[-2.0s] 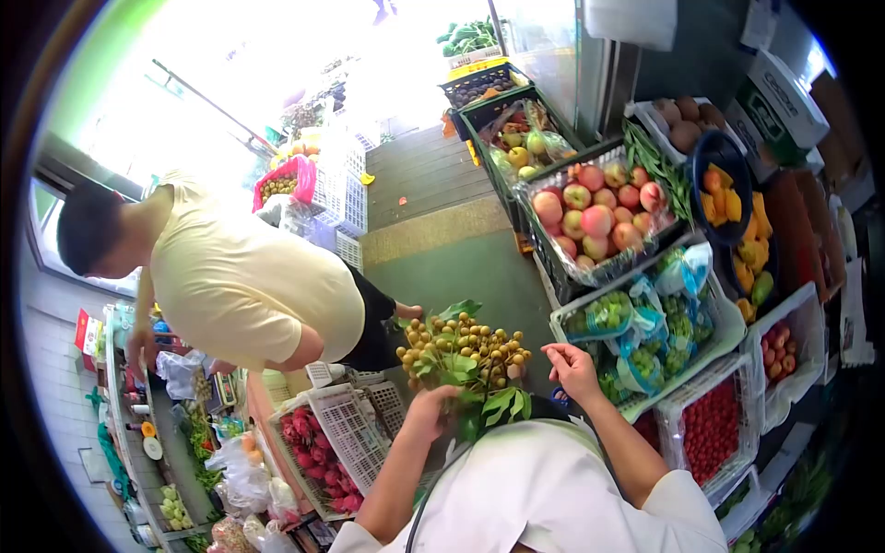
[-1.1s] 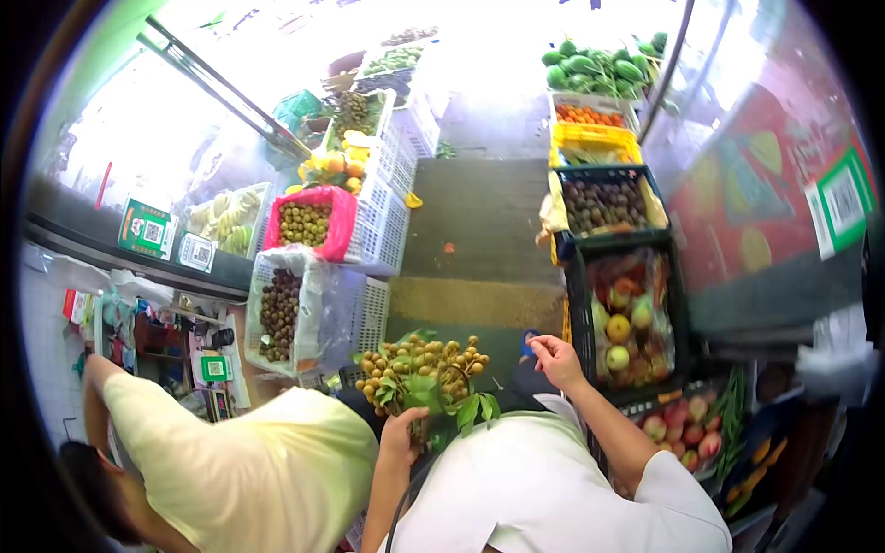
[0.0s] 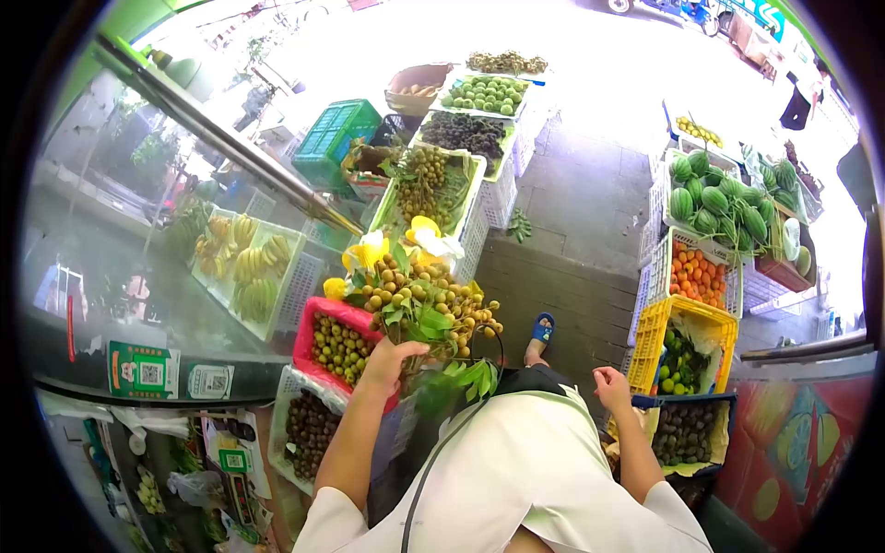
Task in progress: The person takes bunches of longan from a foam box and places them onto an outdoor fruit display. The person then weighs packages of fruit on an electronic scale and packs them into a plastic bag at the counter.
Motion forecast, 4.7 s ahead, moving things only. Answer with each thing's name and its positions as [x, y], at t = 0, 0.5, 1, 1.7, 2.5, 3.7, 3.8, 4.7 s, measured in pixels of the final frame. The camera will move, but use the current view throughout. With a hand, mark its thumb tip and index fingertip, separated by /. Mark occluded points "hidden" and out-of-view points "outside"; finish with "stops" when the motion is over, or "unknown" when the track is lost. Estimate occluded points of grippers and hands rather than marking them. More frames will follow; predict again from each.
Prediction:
leafy bunch of longan: [423, 304] [422, 197] [438, 169] [413, 208] [414, 213] [415, 200] [415, 200] hidden
left hand: [423, 348]/[426, 331] [411, 202]/[415, 198] [411, 172]/[419, 171] [371, 193]/[382, 191] [367, 195]/[374, 183] [563, 338]/[561, 348] [589, 337]/[587, 346] [587, 494]/[587, 496]
right hand: [598, 373]/[597, 373] [602, 254]/[602, 255] [600, 274]/[597, 280] [614, 250]/[610, 262] [574, 201]/[582, 210] [510, 165]/[517, 168] [490, 177]/[495, 177] [459, 411]/[459, 407]

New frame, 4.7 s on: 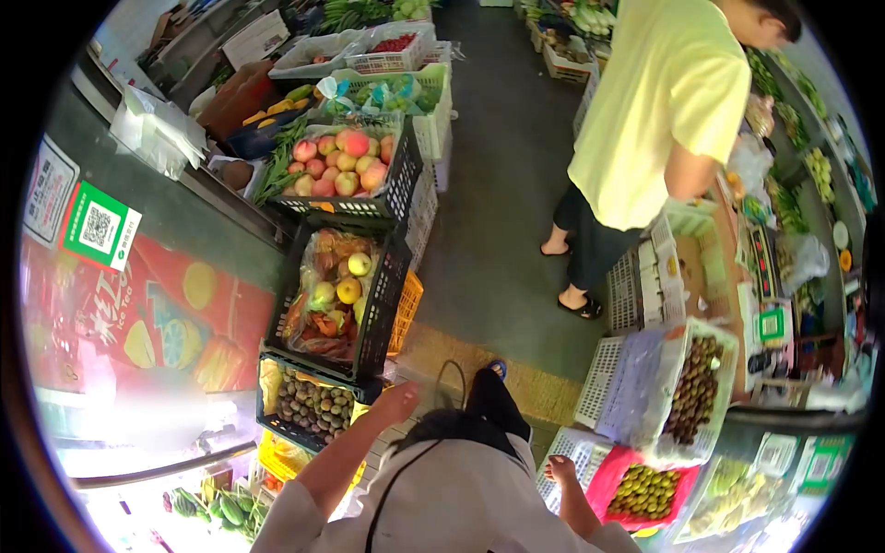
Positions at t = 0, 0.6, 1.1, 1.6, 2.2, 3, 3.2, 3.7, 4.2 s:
left hand: [416, 396]/[415, 386] [446, 221]/[445, 218] [458, 79]/[459, 77] [475, 63]/[475, 66] [533, 11]/[534, 14] [613, 32]/[611, 35] [651, 45]/[650, 48] [724, 90]/[724, 93] [766, 140]/[767, 145]
right hand: [548, 455]/[547, 456] [556, 265]/[555, 271] [554, 177]/[551, 186] [561, 101]/[561, 109] [574, 75]/[572, 79] [662, 60]/[657, 61] [660, 72]/[659, 76] [725, 106]/[721, 107] [771, 133]/[769, 136]

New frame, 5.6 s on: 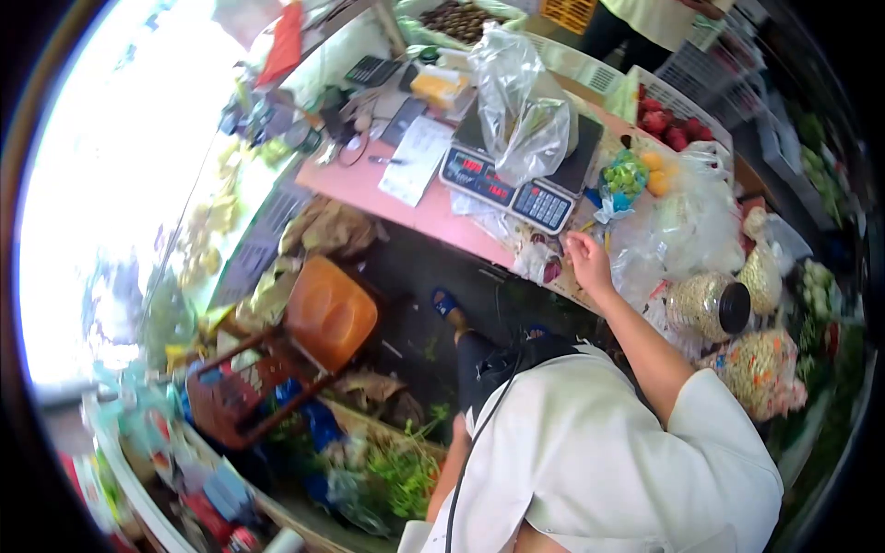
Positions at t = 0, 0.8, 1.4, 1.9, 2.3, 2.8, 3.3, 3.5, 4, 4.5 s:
clear plastic bag of longan: [526, 113] [526, 113] [526, 113] [526, 113] [526, 113] [526, 113] [526, 113] [515, 94] [537, 95] [561, 16]
left hand: [469, 409]/[468, 404] [372, 345]/[369, 345] [379, 272]/[378, 269] [352, 238]/[349, 236] [355, 277]/[359, 272] [355, 301]/[356, 301] [358, 261]/[359, 260] [356, 270]/[356, 271] [354, 253]/[358, 255] [377, 323]/[383, 320]
right hand: [569, 241]/[568, 238] [562, 211]/[567, 213] [565, 210]/[571, 208] [567, 207]/[572, 206] [539, 207]/[575, 200] [548, 215]/[569, 206] [537, 194]/[579, 175] [508, 117]/[554, 73] [595, 59]/[590, 50] outside

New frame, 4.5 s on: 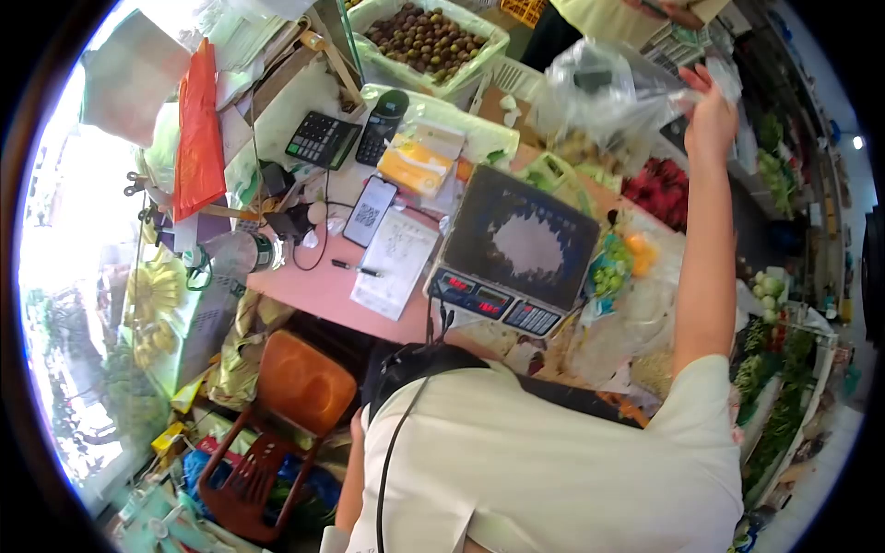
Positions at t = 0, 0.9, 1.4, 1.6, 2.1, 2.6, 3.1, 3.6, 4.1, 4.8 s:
clear plastic bag of longan: [597, 108] [551, 125] stops
blue-edged pack of green grapes: [608, 270] [608, 270] [619, 256] [612, 275] [530, 240] [532, 245] [532, 245] [557, 265] [505, 245] [337, 378]
left hand: [366, 408]/[370, 402] [361, 403]/[358, 399] [341, 395]/[337, 390] [344, 399]/[340, 394] [345, 384]/[341, 379] [339, 402]/[336, 396] [349, 393]/[347, 386] [355, 377]/[352, 369] [467, 302]/[468, 272] [292, 388]/[333, 351]
right hand: [709, 78]/[691, 68] [608, 180]/[612, 179] [603, 264]/[632, 280] [623, 276]/[626, 275] [540, 285]/[571, 248] [554, 328]/[564, 322] [549, 322]/[548, 313] [571, 296]/[609, 264] [533, 307]/[538, 241] [688, 248]/[676, 257]

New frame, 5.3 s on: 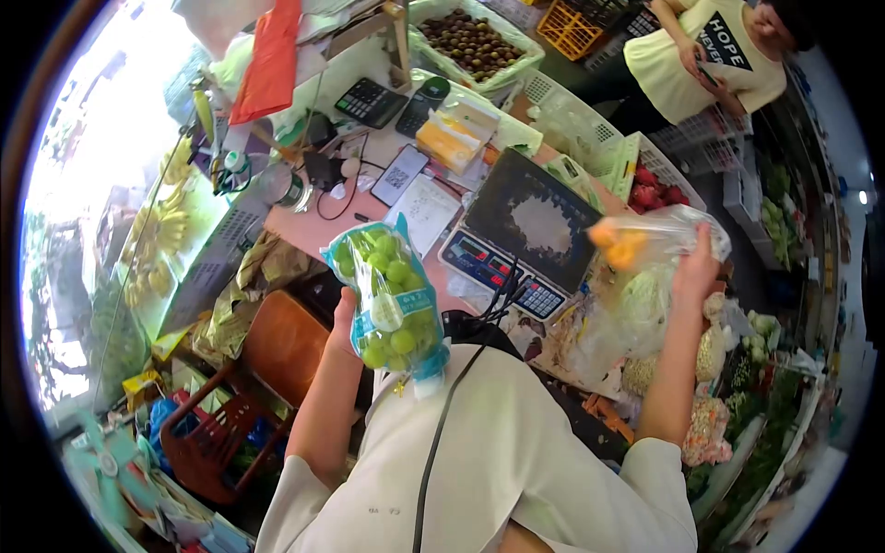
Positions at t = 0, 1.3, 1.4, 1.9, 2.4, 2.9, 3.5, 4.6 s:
blue-edged pack of green grapes: [387, 297] [363, 333] [359, 339] [361, 324] [446, 228] [509, 202] [513, 195] [508, 195]
clear plastic bag of orange fruit: [629, 245] [574, 221] stops
left hand: [338, 289]/[394, 267] [362, 330]/[415, 306] [357, 335]/[409, 312] [333, 318]/[400, 304] [425, 197]/[471, 208] [512, 177]/[523, 193] [512, 174]/[497, 179] [441, 42]/[431, 39]
right hand: [709, 226]/[698, 221] [550, 304]/[569, 295] [552, 304]/[562, 291] [562, 305]/[557, 298] [553, 340]/[564, 338] [522, 409]/[527, 408] [510, 414]/[497, 417] [513, 392]/[507, 396]

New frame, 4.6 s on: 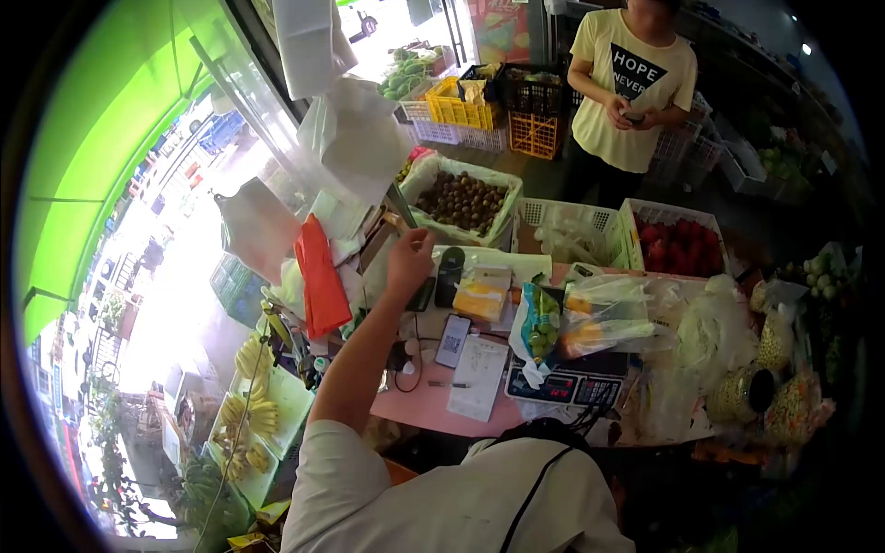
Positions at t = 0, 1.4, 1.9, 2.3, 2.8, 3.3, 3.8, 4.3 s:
bundle of red plastic bags: [321, 279] [527, 428] [439, 459] [470, 445] [493, 357] [470, 369] [443, 342] [461, 104]
left hand: [435, 240]/[428, 236] [478, 438]/[495, 417] [394, 481]/[398, 474] [415, 476]/[418, 466] [415, 395]/[426, 372] [410, 363]/[438, 366] [375, 346]/[407, 342] [276, 274]/[269, 250]
right hand: [611, 475]/[609, 481] [501, 431]/[507, 436] [460, 417]/[468, 414] [466, 402]/[474, 402] [455, 387]/[457, 379] [457, 389]/[495, 367] [416, 330]/[422, 319] outside

